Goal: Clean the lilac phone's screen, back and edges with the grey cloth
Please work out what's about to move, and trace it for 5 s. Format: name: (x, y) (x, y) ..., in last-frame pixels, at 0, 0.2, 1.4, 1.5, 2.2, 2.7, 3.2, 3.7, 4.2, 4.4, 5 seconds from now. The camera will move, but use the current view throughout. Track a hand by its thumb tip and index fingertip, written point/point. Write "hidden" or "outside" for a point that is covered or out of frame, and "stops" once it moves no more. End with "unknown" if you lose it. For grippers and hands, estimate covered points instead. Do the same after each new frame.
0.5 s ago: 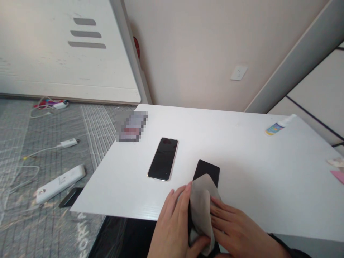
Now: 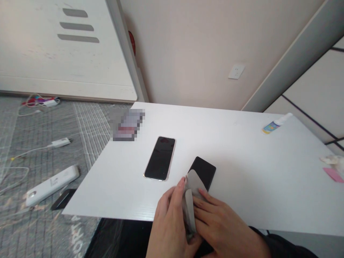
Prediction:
grey cleaning cloth: (192, 199) (203, 197) (197, 188) (209, 185) (214, 189) (227, 173) (177, 160) (245, 133) (258, 135) stops
black phone with square corners: (202, 176) (194, 184) (191, 201) (188, 193) (197, 190) (213, 181) (172, 176) (183, 161) stops
lilac phone: (160, 158) (160, 158) (160, 158) (160, 158) (160, 158) (164, 159) (132, 178) (190, 181) (207, 191) (200, 188) (196, 199)
left hand: (186, 224)/(183, 180) (187, 217)/(180, 180) (194, 215)/(181, 183) (196, 216)/(182, 183) (203, 221)/(185, 184) (173, 177)/(150, 151) (137, 194)/(111, 168) (178, 199)/(177, 162) (185, 206)/(196, 166) (186, 196)/(194, 164) (179, 212)/(192, 171)
right hand: outside/(184, 220) outside/(192, 199) (190, 241)/(188, 189) (193, 218)/(196, 180) (208, 234)/(207, 203) (231, 192)/(223, 182) (189, 173)/(181, 175) (245, 133)/(251, 139) (227, 155)/(209, 161) (218, 160)/(203, 167) (218, 187)/(200, 185)

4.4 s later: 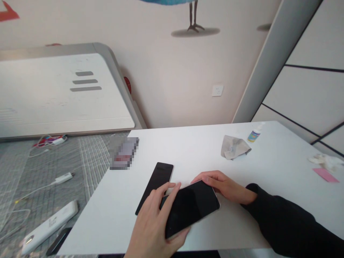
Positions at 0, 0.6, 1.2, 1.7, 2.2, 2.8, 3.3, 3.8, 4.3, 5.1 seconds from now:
lilac phone: (190, 209) (188, 221) (182, 224) (182, 229) (179, 225) (178, 213) (177, 203) (180, 204) (175, 202) (177, 205)
left hand: (178, 219)/(179, 184) (173, 239)/(179, 191) (166, 239)/(177, 197) (164, 243)/(177, 199) (169, 242)/(176, 201) (168, 229)/(171, 192) (172, 214)/(165, 187) (173, 216)/(169, 187) (175, 223)/(165, 184) (175, 220)/(169, 187)
right hand: (201, 177)/(191, 185) (207, 205)/(190, 204) (211, 213)/(188, 206) (213, 214)/(188, 210) (207, 212)/(187, 203) (206, 203)/(187, 197) (201, 204)/(185, 189) (202, 207)/(191, 196) (207, 199)/(191, 192) (212, 205)/(196, 194)

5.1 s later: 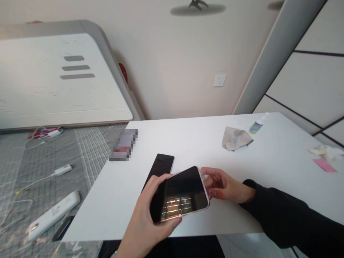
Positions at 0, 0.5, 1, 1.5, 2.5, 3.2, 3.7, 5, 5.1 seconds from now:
lilac phone: (179, 195) (178, 185) (182, 194) (181, 194) (178, 193) (183, 193) (174, 209) (182, 192) (181, 194)
clear phone case: hidden hidden (187, 169) (201, 177) (197, 174) (200, 174) (195, 156) (188, 145) (188, 145)
left hand: (176, 209)/(170, 177) (179, 194)/(168, 167) (179, 201)/(169, 172) (181, 203)/(171, 173) (177, 201)/(169, 172) (185, 203)/(172, 177) (176, 221)/(162, 187) (192, 207)/(177, 176) (185, 210)/(175, 181)
right hand: (214, 195)/(198, 185) (205, 176)/(194, 173) (205, 177)/(199, 182) (205, 172)/(208, 187) (204, 183)/(194, 175) (202, 174)/(202, 181) (203, 140)/(209, 148) (217, 143)/(217, 142) (210, 159)/(212, 155)

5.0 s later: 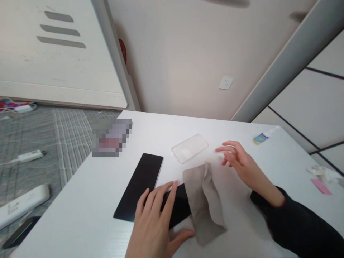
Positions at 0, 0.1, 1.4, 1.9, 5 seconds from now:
grey cleaning cloth: (204, 202) (204, 202) (185, 208) (190, 182) (185, 213)
lilac phone: (179, 204) (177, 207) (184, 202) (184, 203) (187, 197)
left hand: (188, 222)/(176, 185) (181, 225)/(172, 190) (180, 234)/(168, 191) (181, 234)/(168, 191) (185, 228)/(165, 188)
right hand: (225, 153)/(223, 150) (216, 170)/(216, 165) (194, 245)/(181, 205) (195, 241)/(183, 195) (189, 211)/(182, 220)

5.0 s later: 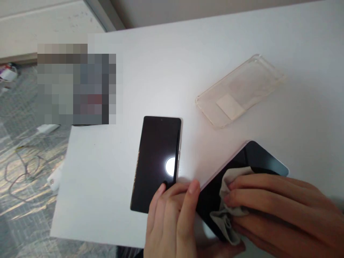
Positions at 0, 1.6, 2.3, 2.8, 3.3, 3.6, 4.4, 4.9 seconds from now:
grey cleaning cloth: (230, 203) (234, 211) (257, 182) (210, 199) (213, 206) (233, 196) (273, 174) (222, 220)
lilac phone: (240, 190) (248, 190) (244, 194) (248, 180) (240, 185) (257, 186) (253, 188) (245, 187)
left hand: (237, 231)/(195, 178) (237, 228)/(196, 172) (241, 230)/(196, 169) (239, 231)/(195, 170) (234, 224)/(194, 172) (241, 230)/(192, 172) (232, 225)/(189, 172) (233, 223)/(191, 170)
right hand: (250, 219)/(232, 222) (268, 226)/(244, 214) (266, 200)/(254, 193) (241, 202)/(250, 222) (226, 194)/(231, 208) (230, 216)/(240, 236) (270, 164)/(278, 175) (229, 199)/(230, 215)

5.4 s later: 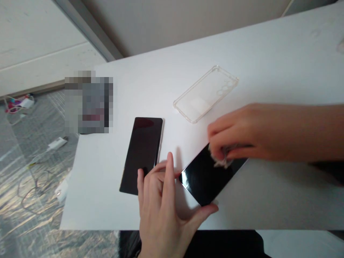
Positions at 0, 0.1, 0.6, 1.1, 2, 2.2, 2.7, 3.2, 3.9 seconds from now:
grey cleaning cloth: (221, 160) (238, 154) (196, 207) (201, 168) (214, 157) (243, 156) (261, 117) (238, 127) (188, 209)
lilac phone: (213, 168) (218, 167) (215, 163) (206, 172) (210, 173) (213, 178) (201, 165) (204, 171) (206, 168)
left hand: (212, 202)/(170, 154) (213, 203)/(171, 155) (202, 196)/(171, 159) (185, 172)/(183, 164) (205, 194)/(192, 172) (204, 198)/(195, 175) (177, 181)/(178, 188) (183, 183)/(177, 175) (212, 202)/(171, 168)
right hand: (224, 160)/(226, 172) (227, 162)/(228, 175) (209, 188)/(207, 190) (206, 169)/(203, 169) (211, 165)/(213, 163) (234, 155)/(241, 151) (241, 115)/(239, 109) (227, 124)/(230, 119) (189, 185)/(191, 185)

